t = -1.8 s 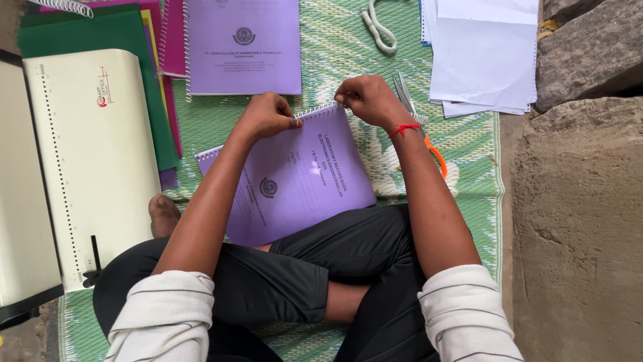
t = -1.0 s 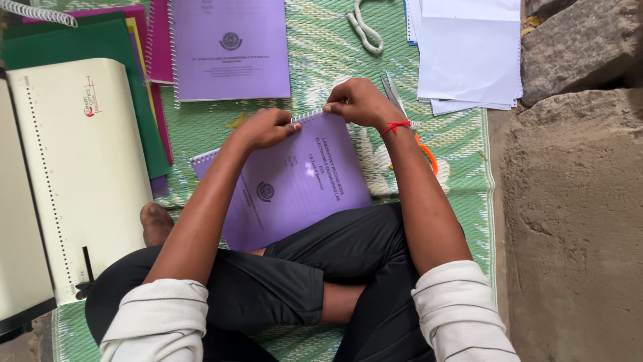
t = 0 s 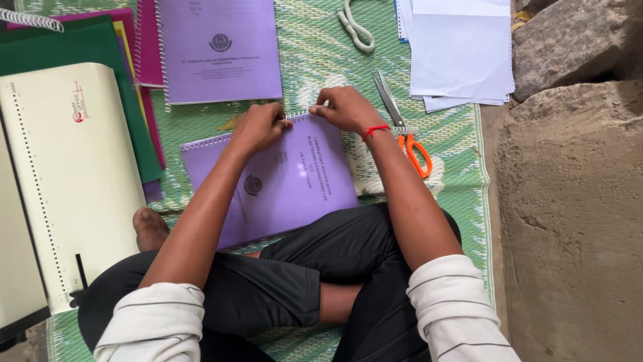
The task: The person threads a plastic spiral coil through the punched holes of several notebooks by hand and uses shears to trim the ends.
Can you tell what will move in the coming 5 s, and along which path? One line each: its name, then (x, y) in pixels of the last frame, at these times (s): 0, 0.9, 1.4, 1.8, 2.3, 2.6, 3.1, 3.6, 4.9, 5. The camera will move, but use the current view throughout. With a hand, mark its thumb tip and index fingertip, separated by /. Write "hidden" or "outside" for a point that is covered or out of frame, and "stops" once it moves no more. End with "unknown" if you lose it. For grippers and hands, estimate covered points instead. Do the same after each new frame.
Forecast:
right hand: (311, 110)/(320, 109) (316, 110)/(330, 114) (332, 109)/(335, 111) (328, 109)/(326, 105) (329, 117)/(323, 109) (330, 120)/(319, 111) (329, 116)/(317, 109) (326, 117)/(313, 108) (322, 116)/(317, 105) (322, 117)/(318, 106)

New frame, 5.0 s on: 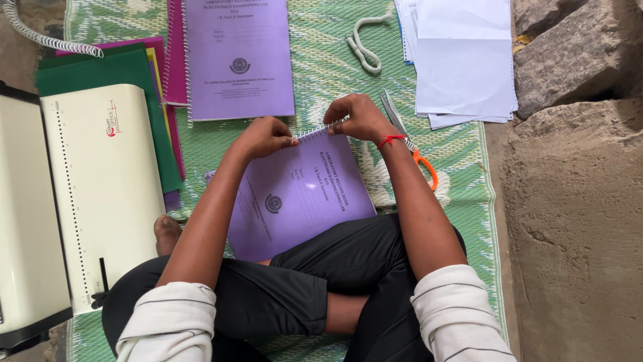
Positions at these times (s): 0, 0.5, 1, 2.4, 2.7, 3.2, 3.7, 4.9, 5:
right hand: (331, 133)/(328, 123) (327, 130)/(322, 125) (326, 120)/(331, 123) (328, 126)/(325, 124) (329, 126)/(325, 124) (332, 124)/(325, 124) (332, 126)/(325, 125) (324, 120)/(325, 118) (331, 122)/(333, 126)

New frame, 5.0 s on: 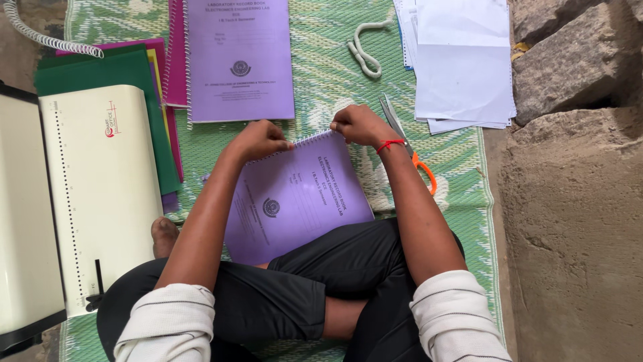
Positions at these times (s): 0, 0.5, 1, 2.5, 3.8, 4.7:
right hand: (333, 126)/(335, 131) (331, 136)/(326, 123) (332, 121)/(347, 136) (340, 125)/(339, 125) stops

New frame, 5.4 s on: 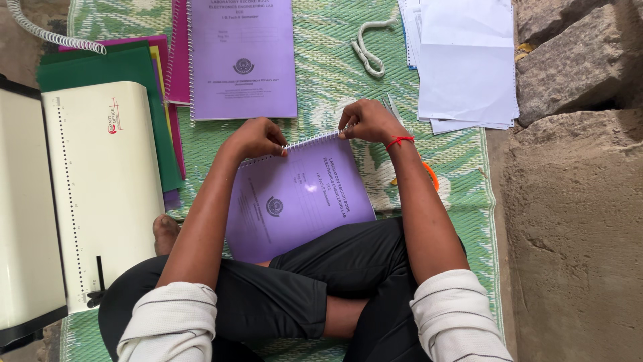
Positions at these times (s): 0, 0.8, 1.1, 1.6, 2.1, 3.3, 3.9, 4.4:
left hand: (285, 155)/(283, 144) (289, 157)/(276, 151) stops
right hand: (341, 138)/(343, 130) (345, 130)/(349, 122) (342, 115)/(348, 125) (345, 133)/(346, 128) stops

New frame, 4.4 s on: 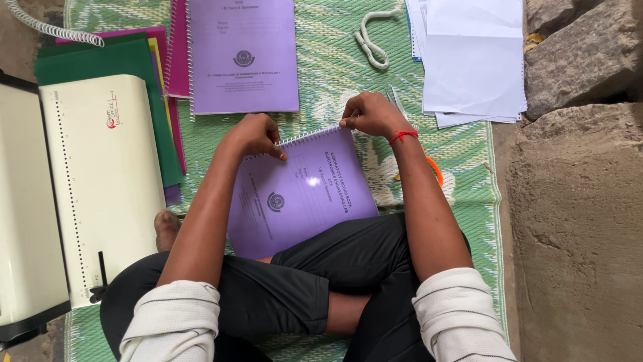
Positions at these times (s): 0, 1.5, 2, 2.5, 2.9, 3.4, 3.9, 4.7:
purple notebook: (294, 192) (294, 191) (294, 190) (291, 189) (293, 190) (296, 184) (297, 173) (292, 179)
white plastic spiral coil: (297, 139) (296, 138) (294, 136) (289, 135) (291, 137) (292, 133) (297, 124) (292, 132)
left hand: (280, 160)/(272, 146) (276, 154)/(272, 141) (272, 147)/(274, 143) (273, 155)/(270, 135) (269, 153)/(267, 138) (272, 136)/(268, 136) (273, 130)/(270, 131) (271, 137)/(272, 135)
right hand: (343, 124)/(346, 122) (343, 121)/(348, 124) (343, 108)/(348, 122) (342, 125)/(338, 112) (343, 117)/(345, 122) (353, 122)/(350, 111) (370, 111)/(368, 112) (356, 120)/(355, 112)

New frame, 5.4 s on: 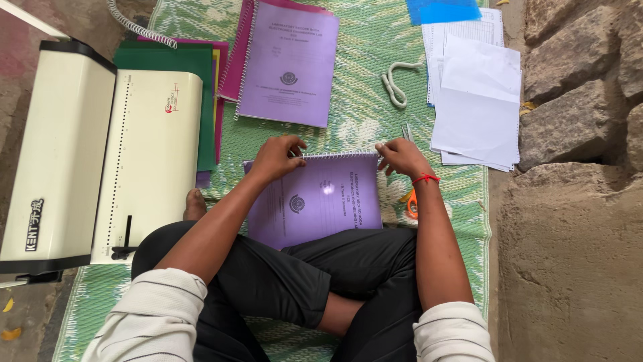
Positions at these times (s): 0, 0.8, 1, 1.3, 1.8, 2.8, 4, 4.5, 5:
left hand: (304, 163)/(303, 149) (308, 158)/(298, 159) (307, 165)/(297, 156) (302, 161)/(299, 159) (304, 160)/(295, 162) (306, 163)/(297, 160) (302, 160)/(288, 164) stops
right hand: (377, 145)/(379, 157) (377, 152)/(382, 159) (378, 161)/(381, 153) (380, 148)/(380, 158) (377, 160)/(378, 152) (378, 151)/(383, 160) (377, 151)/(381, 166) (376, 142)/(381, 158) (371, 162)/(376, 153)

